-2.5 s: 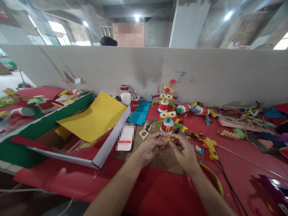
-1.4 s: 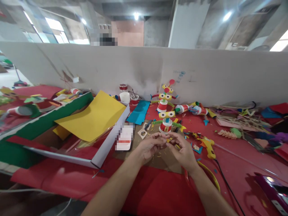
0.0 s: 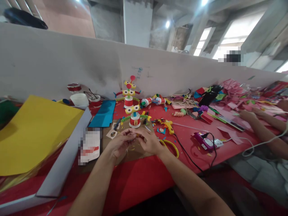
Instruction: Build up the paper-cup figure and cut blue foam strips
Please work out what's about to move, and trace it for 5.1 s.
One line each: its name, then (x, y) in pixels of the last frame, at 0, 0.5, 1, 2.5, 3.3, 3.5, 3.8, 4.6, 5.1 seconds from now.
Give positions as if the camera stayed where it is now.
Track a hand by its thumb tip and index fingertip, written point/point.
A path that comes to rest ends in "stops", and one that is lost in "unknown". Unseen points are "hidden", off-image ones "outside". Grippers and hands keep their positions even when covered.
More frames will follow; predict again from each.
large yellow sheet: (32, 135) (32, 135) (32, 135) (32, 135) (32, 135) (32, 135) (32, 135) outside outside
left hand: (137, 136)/(136, 131) (139, 139)/(138, 135) (140, 140)/(139, 135) (139, 138)/(139, 133) (134, 133)/(133, 131) (132, 135)/(130, 136) (97, 155)/(105, 148) outside (20, 162)/(33, 138)
right hand: (138, 138)/(131, 131) (140, 140)/(134, 134) (141, 141)/(135, 135) (140, 139)/(135, 133) (140, 138)/(137, 132) (140, 139)/(136, 137) (138, 145)/(133, 144) (137, 148)/(133, 147) (137, 148)/(134, 148)

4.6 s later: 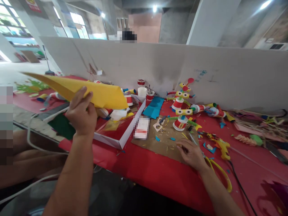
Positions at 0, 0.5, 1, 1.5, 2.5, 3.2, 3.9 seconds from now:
large yellow sheet: (86, 93) (102, 109) (111, 107) stops
long red strip: (78, 123) (78, 123) (96, 121) (116, 120) (188, 178) (177, 165) (184, 166)
left hand: (90, 102)/(94, 93) (116, 118)/(122, 107) (66, 120)/(73, 123) (106, 122)/(104, 119) (183, 156)/(189, 152) (173, 140)/(176, 131) (180, 154)/(180, 153)
right hand: (178, 146)/(175, 144) (178, 147)/(175, 145) (178, 147)/(175, 145) (179, 147)/(176, 145) (181, 142)/(179, 135) (187, 137)/(184, 136) (185, 153)/(184, 137)

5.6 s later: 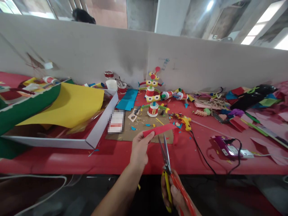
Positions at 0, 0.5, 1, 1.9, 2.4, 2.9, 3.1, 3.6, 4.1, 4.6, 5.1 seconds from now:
long red strip: (161, 130) (170, 137) (147, 202) hidden hidden hidden hidden hidden hidden hidden hidden
scissors with red and yellow handles: (169, 173) (168, 164) (190, 144) (169, 123) (161, 115) (158, 112) (154, 117) (149, 121) stops
small red cut-out piece: hidden hidden hidden (144, 109) (150, 113) (138, 106) (135, 103) (136, 105) (138, 106) stops
left hand: (156, 133)/(153, 133) (159, 137)/(156, 138) (145, 207)/(147, 205) (148, 110)/(144, 108) (153, 115)/(152, 118) (142, 106)/(138, 109) (137, 104)/(134, 106) (138, 106)/(136, 106) (141, 107)/(138, 106) (140, 108)/(138, 106) (139, 108)/(136, 107)
right hand: (171, 183)/(165, 169) (170, 167)/(162, 177) (197, 144)/(178, 150) unknown

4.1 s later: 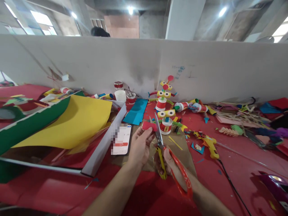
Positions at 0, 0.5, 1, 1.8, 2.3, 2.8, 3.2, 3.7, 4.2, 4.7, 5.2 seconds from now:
small red cut-out piece: (150, 127) (149, 128) (148, 127) (145, 126) (144, 125) (145, 123) (145, 124) (146, 125) (147, 127) (146, 126) (146, 124)
left hand: (153, 128)/(150, 126) (152, 128)/(150, 126) (150, 128)/(147, 126) (146, 126)/(142, 128) (146, 125)/(141, 126) (145, 123)/(141, 125) (148, 125)/(143, 127) (149, 128)/(145, 128) (150, 129)/(145, 130) (148, 127)/(143, 129) (149, 126)/(146, 127)
right hand: (165, 149)/(155, 151) (165, 149)/(157, 157) (164, 149)/(160, 158) (162, 150)/(156, 151) (161, 149)/(155, 151) (161, 149)/(154, 152) (160, 150)/(155, 150) stops

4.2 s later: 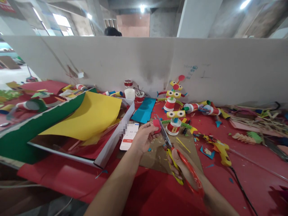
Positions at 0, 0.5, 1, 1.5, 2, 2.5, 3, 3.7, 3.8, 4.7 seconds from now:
small red cut-out piece: (156, 125) (155, 125) (155, 123) (153, 122) (152, 121) (151, 120) (151, 121) (152, 125) (152, 125) (150, 127)
left hand: (160, 128)/(154, 128) (157, 125)/(152, 127) (158, 125)/(154, 126) (155, 124)/(151, 127) (153, 123)/(150, 125) (151, 122)/(149, 124) (151, 121)/(150, 123) (156, 124)/(153, 127) (156, 124)/(153, 127) (153, 122)/(151, 126)

